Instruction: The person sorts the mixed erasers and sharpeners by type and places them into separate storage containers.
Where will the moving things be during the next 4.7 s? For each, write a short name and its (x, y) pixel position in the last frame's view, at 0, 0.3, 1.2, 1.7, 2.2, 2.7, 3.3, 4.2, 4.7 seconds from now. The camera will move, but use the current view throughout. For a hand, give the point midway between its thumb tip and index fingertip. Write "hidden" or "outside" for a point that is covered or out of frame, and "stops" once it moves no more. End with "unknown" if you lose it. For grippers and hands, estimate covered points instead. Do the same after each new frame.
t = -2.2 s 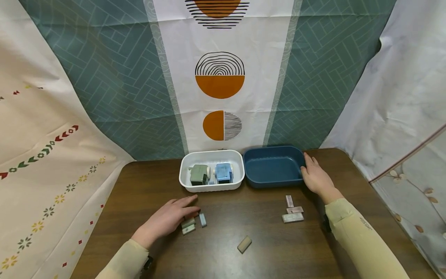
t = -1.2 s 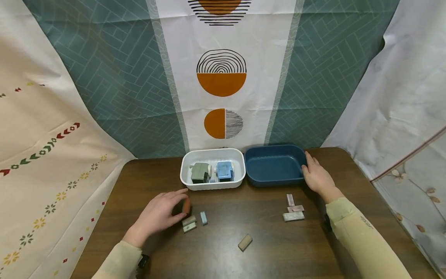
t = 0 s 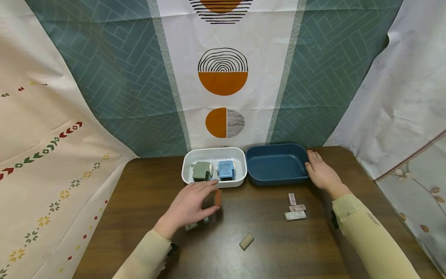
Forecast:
orange-brown eraser: (218, 198) (227, 194) (235, 185) (244, 176) (249, 171) (253, 166) (256, 166) (261, 176) (261, 176)
left hand: (216, 198) (225, 195) (234, 188) (242, 178) (248, 175) (251, 168) (254, 168) (254, 162) (250, 162)

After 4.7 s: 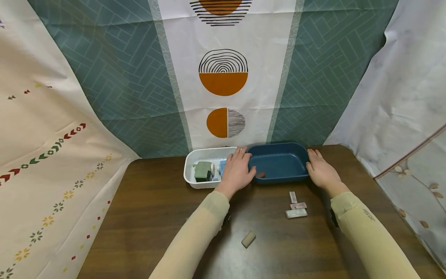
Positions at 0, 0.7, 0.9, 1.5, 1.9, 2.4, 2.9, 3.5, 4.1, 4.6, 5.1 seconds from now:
left hand: (251, 161) (243, 163) (239, 164) (228, 177) (214, 197) (194, 210) (191, 213) (190, 217) (189, 217) (188, 216) (193, 212)

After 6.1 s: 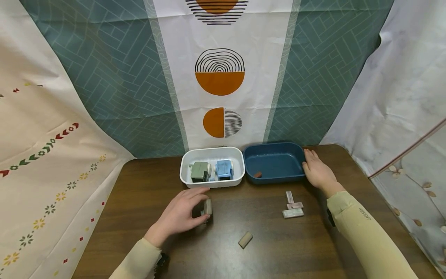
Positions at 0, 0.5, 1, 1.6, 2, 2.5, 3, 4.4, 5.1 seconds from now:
grey-brown eraser: (208, 207) (222, 199) (235, 190) (243, 180) (246, 174) (250, 170) (253, 166) hidden (252, 170)
left hand: (206, 208) (220, 200) (233, 191) (242, 181) (245, 174) (248, 171) (252, 165) (251, 158) (253, 160)

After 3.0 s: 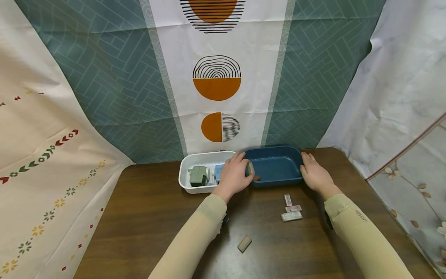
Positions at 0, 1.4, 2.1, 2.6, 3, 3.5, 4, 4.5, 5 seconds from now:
left hand: (250, 168) (249, 161) (250, 164) (243, 175) (232, 185) (219, 194) (206, 206) (192, 222) (186, 231)

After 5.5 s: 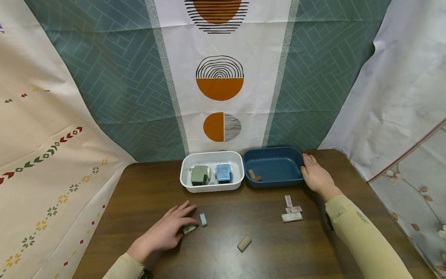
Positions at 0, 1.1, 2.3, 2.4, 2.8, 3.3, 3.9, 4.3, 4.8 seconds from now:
pale green eraser: (190, 229) (188, 228) (192, 218) (193, 217) (200, 214) (208, 210) (217, 201) (228, 193) (244, 183)
left hand: (187, 229) (187, 231) (191, 220) (193, 219) (199, 216) (207, 212) (216, 202) (227, 195) (244, 184)

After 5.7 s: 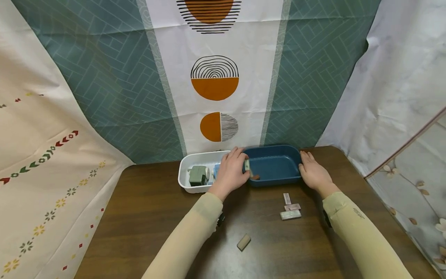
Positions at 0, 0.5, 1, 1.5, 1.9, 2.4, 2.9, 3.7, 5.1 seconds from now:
pale green eraser: (247, 166) (251, 165) (255, 165) (257, 169) stops
left hand: (247, 165) (250, 164) (254, 164) (253, 161) (252, 162) (255, 166) (255, 167) (240, 177) (202, 214)

